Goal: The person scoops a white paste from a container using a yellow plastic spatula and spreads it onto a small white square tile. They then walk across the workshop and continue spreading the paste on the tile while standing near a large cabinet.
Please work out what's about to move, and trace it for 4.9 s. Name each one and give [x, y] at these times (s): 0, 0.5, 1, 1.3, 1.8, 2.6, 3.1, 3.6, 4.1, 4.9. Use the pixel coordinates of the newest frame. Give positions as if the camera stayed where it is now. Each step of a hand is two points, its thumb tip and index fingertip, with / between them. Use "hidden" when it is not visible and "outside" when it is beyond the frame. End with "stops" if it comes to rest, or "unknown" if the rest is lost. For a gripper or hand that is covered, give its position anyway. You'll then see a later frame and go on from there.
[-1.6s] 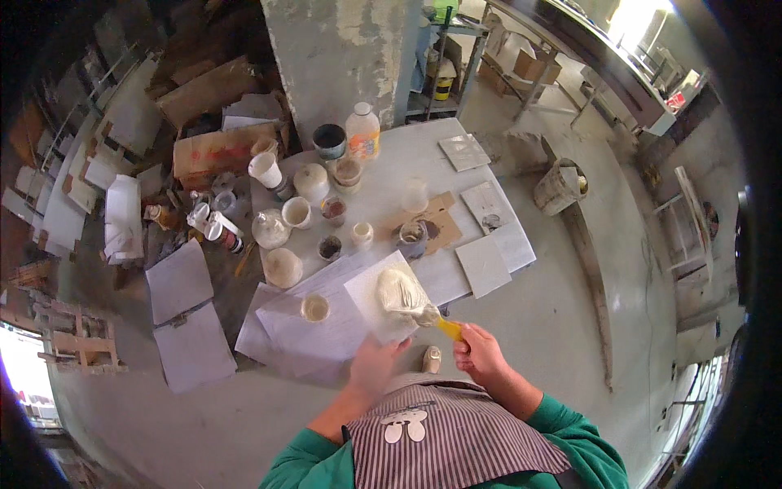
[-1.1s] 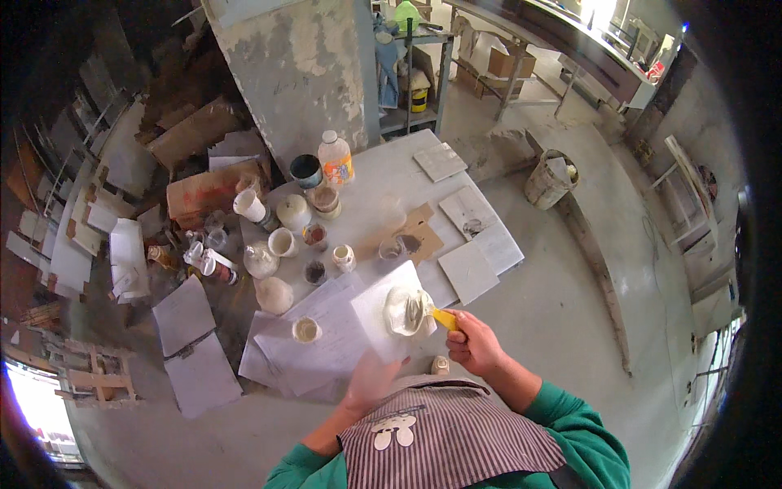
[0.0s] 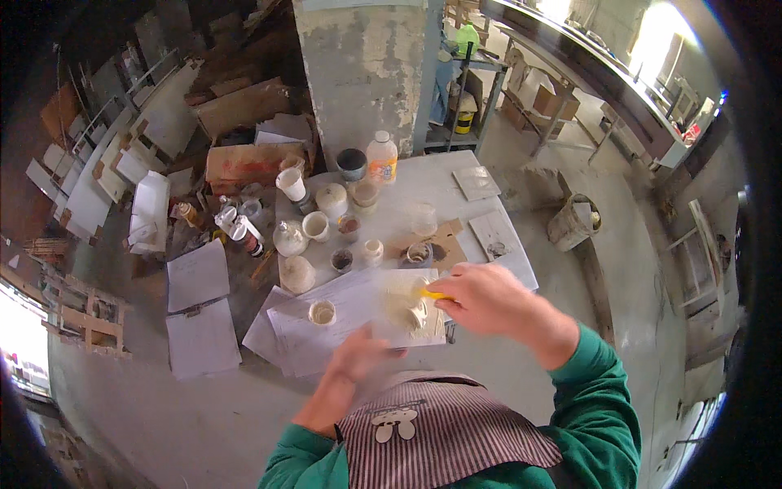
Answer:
yellow plastic spatula: [430, 295] [424, 316] [429, 332] [433, 315] [448, 330] [418, 323] [405, 299] [424, 291] [436, 322] [438, 316]
white square tile: [407, 308] [400, 316] [403, 316] [406, 315] [400, 299] [423, 329] [390, 303] [393, 302] [388, 289] [400, 300]
left hand: [388, 345]/[393, 322] [393, 354]/[394, 326] [396, 360]/[398, 329] [393, 355]/[394, 328] [396, 355]/[394, 320] [395, 353]/[408, 335] [368, 342]/[376, 316] [378, 346]/[379, 315] [392, 343]/[394, 316] [389, 356]/[389, 331]
right hand: [442, 311]/[433, 302] [438, 322]/[434, 317] [443, 338]/[446, 339] [451, 321]/[444, 314] [464, 336]/[452, 333] [422, 312]/[424, 312] [425, 317]/[416, 308] [443, 303]/[435, 293] [452, 327]/[438, 321] [453, 318]/[436, 313]

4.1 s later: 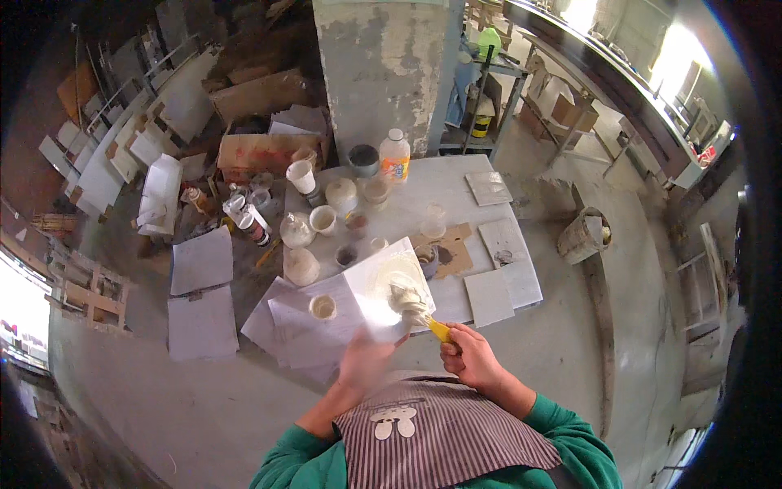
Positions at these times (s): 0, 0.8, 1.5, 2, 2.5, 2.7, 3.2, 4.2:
yellow plastic spatula: [435, 326] [437, 320] [371, 295] [345, 304] [357, 303] [374, 299] [382, 316] [359, 325]
white square tile: [389, 289] [401, 300] [390, 322] stops
clear plastic cup of white paste: [323, 307] [323, 307] [323, 307] [323, 307] [345, 308] [349, 304] [360, 308] [331, 313]
left hand: [389, 344]/[394, 317] [386, 356]/[388, 331] [387, 347]/[393, 333] [343, 328]/[319, 306] [356, 322]/[342, 291] [362, 326]/[353, 284] [369, 337]/[373, 286] [346, 342]/[335, 289]
right hand: [451, 332]/[438, 325] [452, 323]/[436, 317] [385, 297]/[370, 290] [355, 311]/[347, 302] [367, 312]/[356, 300] [386, 309]/[374, 296] [397, 332]/[383, 313] [378, 347]/[361, 322]

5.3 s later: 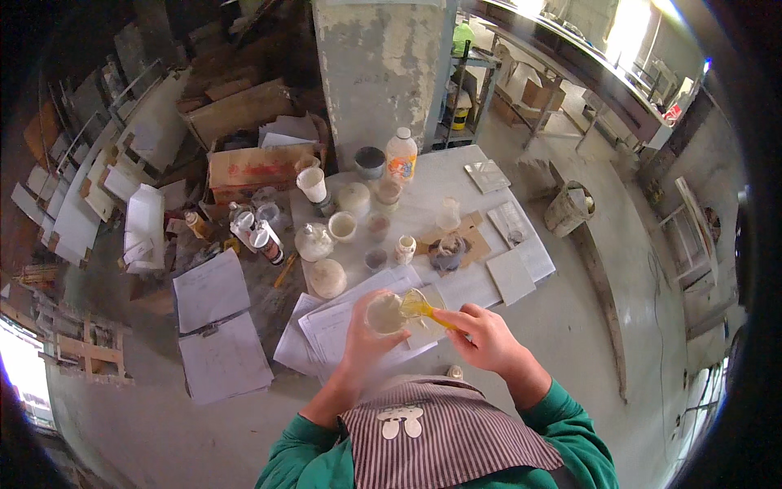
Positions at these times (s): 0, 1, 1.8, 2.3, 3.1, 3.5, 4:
yellow plastic spatula: [429, 313] [465, 336] [455, 343] [452, 337] [453, 320] [448, 304] [437, 295]
clear plastic cup of white paste: [386, 314] [361, 317] stops
left hand: [409, 334]/[381, 293] [377, 329]/[353, 306] [413, 359]/[398, 345] [411, 354]/[395, 332] [414, 353]/[399, 335] stops
right hand: [452, 334]/[437, 314] [474, 337]/[467, 338] [458, 349]/[448, 352] [453, 342]/[445, 346] [455, 322]/[449, 327] [449, 308]/[453, 310] [447, 297]/[445, 301]

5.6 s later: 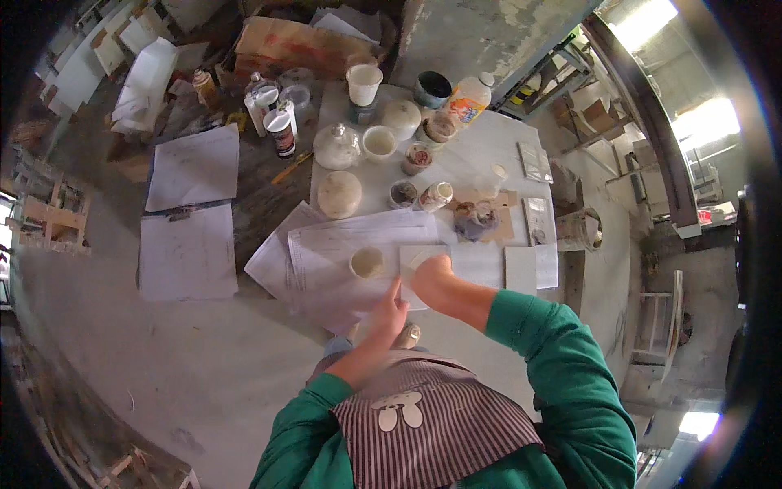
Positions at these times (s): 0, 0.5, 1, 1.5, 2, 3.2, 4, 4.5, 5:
yellow plastic spatula: hidden [438, 289] [427, 301] [443, 317] [428, 310] [426, 280] [428, 272] [422, 284] [423, 274]
right hand: [432, 293]/[426, 286] [448, 301]/[447, 288] [430, 325]/[430, 303] [451, 322]/[440, 311] [432, 317]/[427, 317] [429, 296]/[427, 285] [427, 290]/[429, 289] stops

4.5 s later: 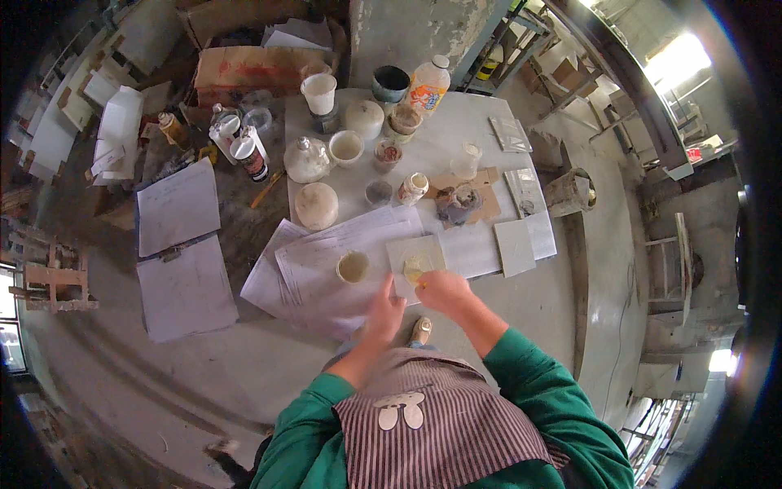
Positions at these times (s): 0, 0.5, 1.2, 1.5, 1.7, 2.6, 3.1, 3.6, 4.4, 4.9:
yellow plastic spatula: [417, 278] [415, 267] [433, 288] [426, 291] [427, 281] [412, 276] [419, 267] [410, 273] [415, 290] [416, 278]
right hand: [421, 283]/[423, 282] [420, 285]/[424, 284] [440, 287]/[430, 281] [431, 295]/[427, 293] [429, 284]/[428, 286] [419, 287]/[419, 283] [416, 283]/[422, 281] [416, 287]/[417, 277] [417, 295]/[417, 296] [418, 283]/[420, 285]

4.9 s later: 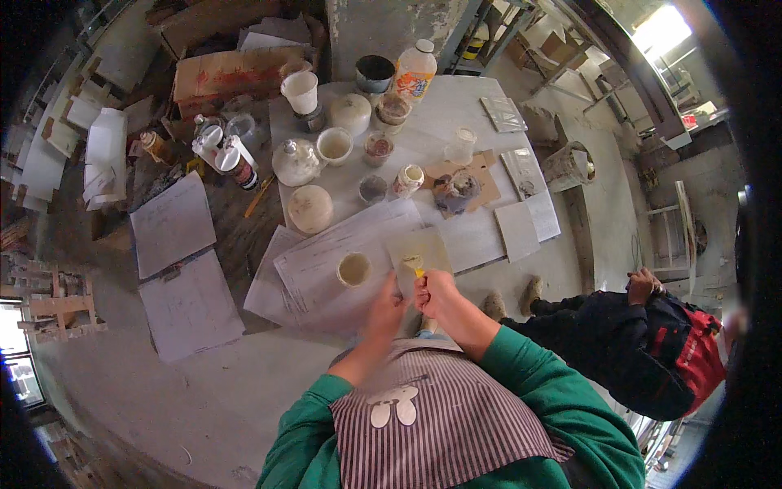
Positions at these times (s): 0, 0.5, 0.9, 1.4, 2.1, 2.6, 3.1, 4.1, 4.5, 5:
yellow plastic spatula: [419, 271] [423, 261] [451, 290] [446, 284] [424, 262] [425, 278] [433, 289] [436, 288] [440, 287] [448, 285]
clear plastic cup of white paste: [353, 269] [353, 269] [353, 269] [353, 269] [353, 269] [374, 267] [393, 286] [386, 288] [389, 291] [392, 290]
left hand: [410, 299]/[392, 270] [412, 298]/[395, 268] [411, 300]/[389, 269] [409, 299]/[388, 268] [358, 297]/[325, 272] [392, 285]/[370, 250] [414, 309]/[391, 260] [410, 302]/[376, 263] stops
right hand: [422, 276]/[424, 278] [428, 263]/[427, 264] [456, 295]/[454, 293] [449, 285]/[452, 289] [430, 256]/[419, 255] [433, 292]/[421, 271] [451, 304]/[435, 284] [454, 309]/[444, 287] [459, 310]/[450, 288] [464, 309]/[457, 286]

